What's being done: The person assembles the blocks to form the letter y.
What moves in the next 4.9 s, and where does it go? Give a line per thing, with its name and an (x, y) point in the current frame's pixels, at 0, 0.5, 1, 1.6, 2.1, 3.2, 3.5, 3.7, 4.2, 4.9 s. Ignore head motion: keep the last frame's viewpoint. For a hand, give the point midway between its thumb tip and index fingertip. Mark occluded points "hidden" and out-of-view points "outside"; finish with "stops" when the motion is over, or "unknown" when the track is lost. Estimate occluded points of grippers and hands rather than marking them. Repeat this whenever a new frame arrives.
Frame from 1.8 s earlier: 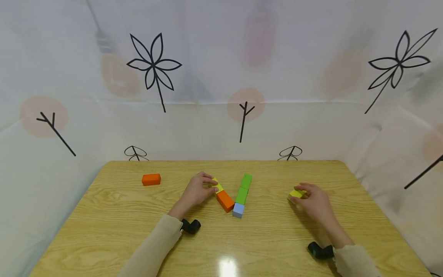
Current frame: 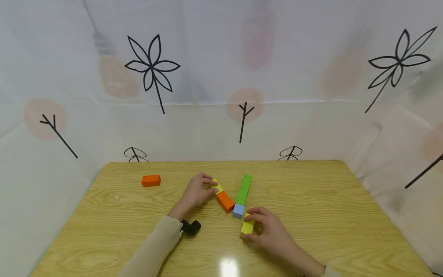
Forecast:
yellow rectangular block: (248, 225) (241, 228) (238, 227) (233, 225) stops
left hand: (223, 189) (224, 188) (224, 188) (223, 188) (224, 189) (193, 178) (175, 175) (166, 175) (160, 179) (159, 182)
right hand: (249, 231) (244, 235) (242, 234) (238, 230) (238, 230) (239, 230) (239, 230) (239, 230) (239, 230) (241, 227)

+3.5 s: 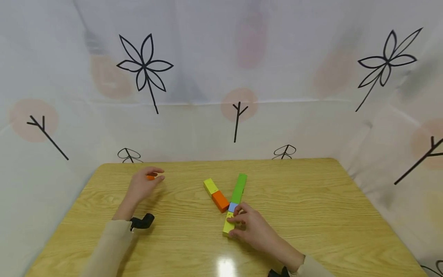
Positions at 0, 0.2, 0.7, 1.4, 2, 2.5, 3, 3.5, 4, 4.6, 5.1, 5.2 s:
orange rectangular block: (149, 178) (149, 178) (146, 181) (147, 181) (148, 182) (156, 189) (171, 196) (189, 215) (203, 230) (213, 239) (217, 243) (217, 243)
left hand: (169, 175) (161, 175) (154, 179) (153, 183) (153, 184) (162, 192) (177, 199) (197, 218) (211, 235) (223, 245) (228, 243) (228, 242)

